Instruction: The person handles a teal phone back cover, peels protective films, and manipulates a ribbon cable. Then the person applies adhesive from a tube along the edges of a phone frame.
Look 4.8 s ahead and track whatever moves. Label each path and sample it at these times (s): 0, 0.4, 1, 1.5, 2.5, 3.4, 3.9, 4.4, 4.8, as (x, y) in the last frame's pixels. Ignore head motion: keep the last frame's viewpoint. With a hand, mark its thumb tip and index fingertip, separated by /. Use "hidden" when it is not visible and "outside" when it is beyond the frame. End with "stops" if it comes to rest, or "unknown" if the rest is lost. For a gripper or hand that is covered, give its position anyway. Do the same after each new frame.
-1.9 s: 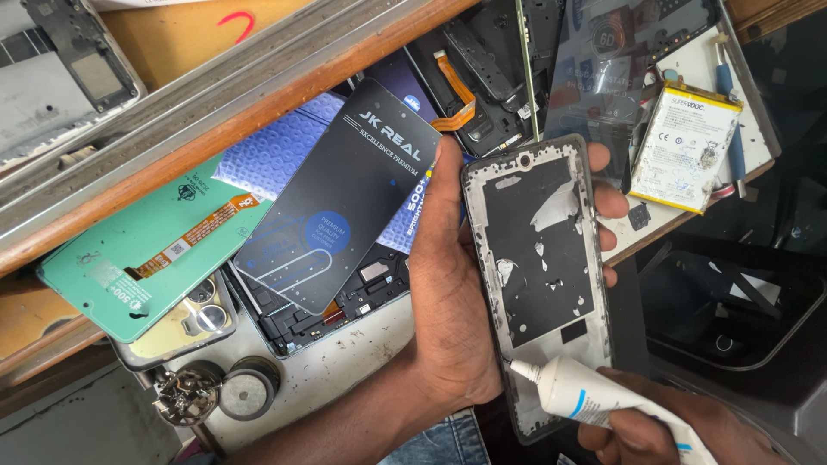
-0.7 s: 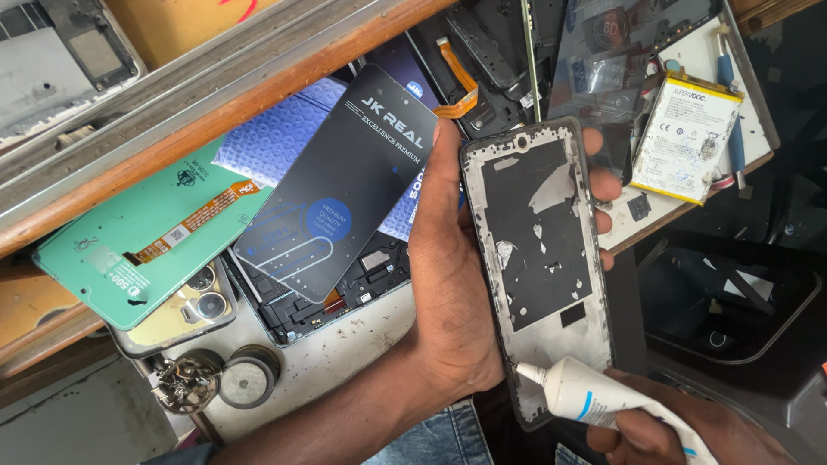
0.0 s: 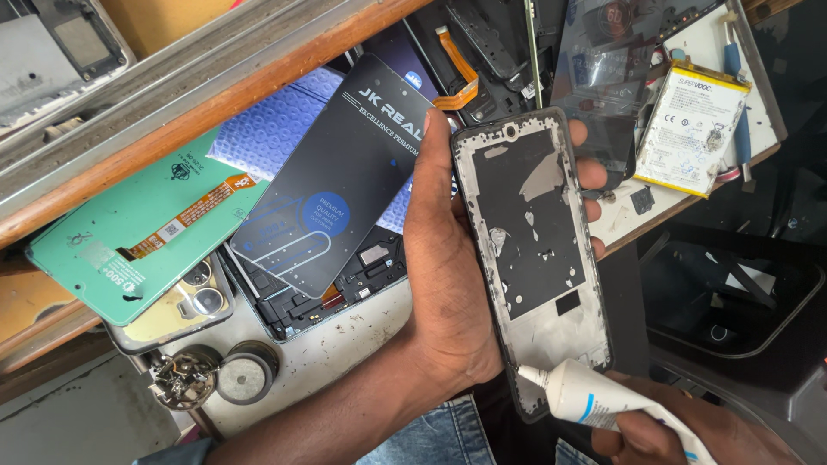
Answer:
white adhesive tube: (628, 404) (629, 408) (630, 413) (634, 415) (644, 424) (648, 432) (650, 438) (651, 441) (652, 434)
left hand: (423, 125)/(584, 139) (422, 126)/(575, 141) (421, 125)/(569, 144) (420, 124)/(567, 145) (419, 120)/(574, 151) (418, 125)/(570, 152) (416, 123)/(565, 156) (417, 121)/(562, 153) (421, 121)/(570, 149)
right hand: (632, 434)/(621, 387) (633, 427)/(626, 392) (635, 431)/(630, 397) (642, 456)/(644, 401) (666, 426)/(638, 407) (668, 440)/(639, 417) (668, 448)/(639, 424) (669, 454)/(639, 428) (661, 454)/(640, 423)

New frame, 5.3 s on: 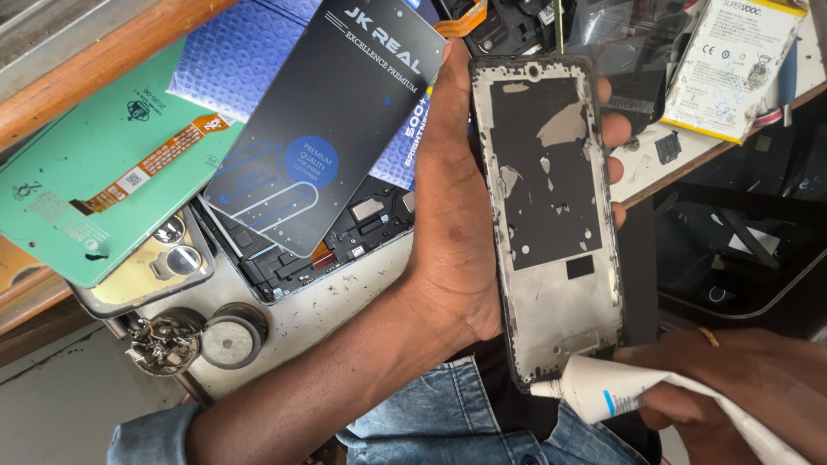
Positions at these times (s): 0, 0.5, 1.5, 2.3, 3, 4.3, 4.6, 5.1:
black and silver phone frame: (548, 221) (559, 236) (570, 246) (566, 249) (564, 246) (559, 228) (560, 205) (573, 214)
white adhesive tube: (651, 382) (665, 353) (671, 344) (676, 345) (683, 343) (697, 313) (690, 325) (668, 356)
left hand: (437, 66)/(601, 102) (458, 68)/(606, 114) (477, 75)/(631, 134) (474, 76)/(627, 136) (475, 77)/(630, 133) (488, 66)/(626, 102) (525, 75)/(702, 142) (566, 74)/(740, 166)
right hand: (645, 413)/(618, 373) (636, 376)/(597, 336) (646, 363)/(620, 328) (667, 365)/(633, 331) (672, 360)/(637, 331) (690, 321)/(662, 309) (668, 339)/(637, 297) (649, 356)/(637, 321)

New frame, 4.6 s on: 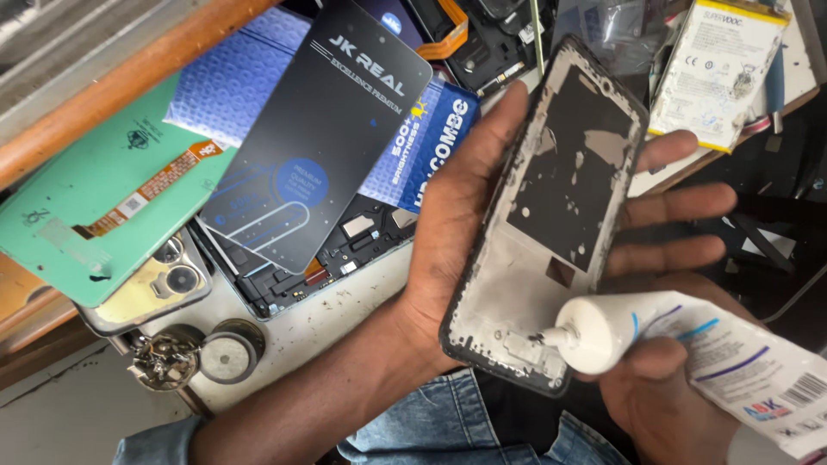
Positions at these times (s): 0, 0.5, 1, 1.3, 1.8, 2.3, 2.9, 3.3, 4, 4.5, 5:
black and silver phone frame: (549, 217) (562, 225) (570, 223) (572, 221) (575, 219) (579, 221) (579, 221) (584, 222) (587, 218) (581, 220) (582, 223)
white adhesive tube: (691, 333) (666, 366) (660, 367) (665, 369) (667, 375) (662, 382) (662, 380) (664, 383) (667, 381) (672, 385) (686, 395)
left hand: (507, 92)/(688, 151) (545, 91)/(727, 174) (546, 90)/(733, 174) (544, 92)/(736, 172) (546, 89)/(737, 173) (556, 89)/(740, 182) (551, 105)/(727, 179) (542, 157)/(642, 163) (596, 188)/(640, 179) (561, 163)/(672, 191) (545, 153)/(598, 152)
right hand: (668, 349)/(638, 305) (645, 366)/(636, 330) (627, 346)/(610, 323) (648, 367)/(633, 333) (655, 376)/(637, 346) (642, 371)/(629, 346) (656, 383)/(643, 350) (639, 382)/(629, 339) (644, 389)/(637, 335) (652, 394)/(639, 335) (701, 399)/(645, 320)

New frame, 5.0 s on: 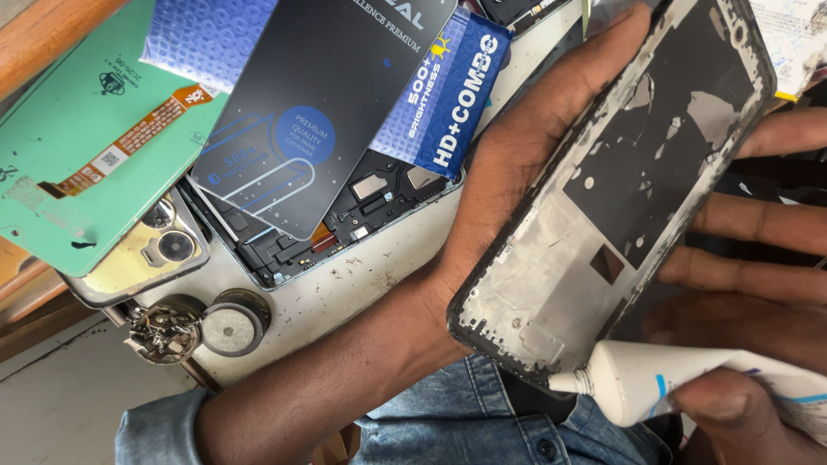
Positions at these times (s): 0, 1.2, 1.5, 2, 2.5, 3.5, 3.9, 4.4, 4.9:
black and silver phone frame: (614, 187) (617, 188) (616, 189) (615, 187) (612, 184) (595, 189) (592, 189) stops
white adhesive tube: (702, 366) (706, 374) (708, 376) (711, 378) (717, 381) (707, 359) (707, 355) (704, 352) (697, 351)
left hand: (578, 106)/(635, 106) (618, 145)/(614, 79) (598, 107)/(639, 96) (584, 93)/(650, 100) (609, 144)/(692, 145) (585, 73)/(710, 104) (588, 58)/(718, 82) (584, 55)/(729, 85) (591, 33)/(723, 79)
right hand: (718, 369)/(663, 290) (709, 346)/(664, 266) (706, 333)/(659, 268) (701, 385)/(676, 282) (709, 380)/(681, 296) (739, 390)/(687, 342) (725, 377)/(678, 331) (707, 376)/(670, 331) (690, 371)/(661, 325)

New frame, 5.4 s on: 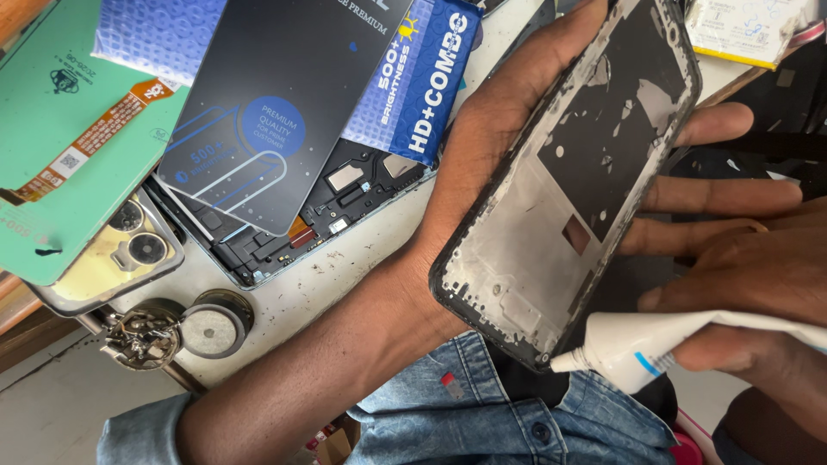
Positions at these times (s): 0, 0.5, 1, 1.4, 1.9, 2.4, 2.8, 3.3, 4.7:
black and silver phone frame: (570, 169) (570, 170) (572, 176) (569, 179) (565, 185) (564, 185) (565, 183) (563, 183) (546, 258)
white adhesive tube: (689, 325) (689, 324) (690, 314) (684, 304) (678, 290) (673, 295) (676, 290) (674, 287) outside
left hand: (564, 4)/(691, 46) (563, 12)/(688, 65) (588, 27)/(683, 67) (598, 29)/(670, 68) (604, 38)/(658, 70) (595, 41)/(658, 76) (601, 32)/(658, 69) (597, 40)/(650, 71) (537, 88)/(694, 198)
right hand: (694, 354)/(667, 311) (680, 352)/(660, 309) (672, 340)/(652, 303) (671, 331)/(651, 300) (667, 312)/(648, 289) (670, 305)/(652, 286) (669, 297)/(653, 283) (673, 288)/(658, 280) outside/(805, 110)

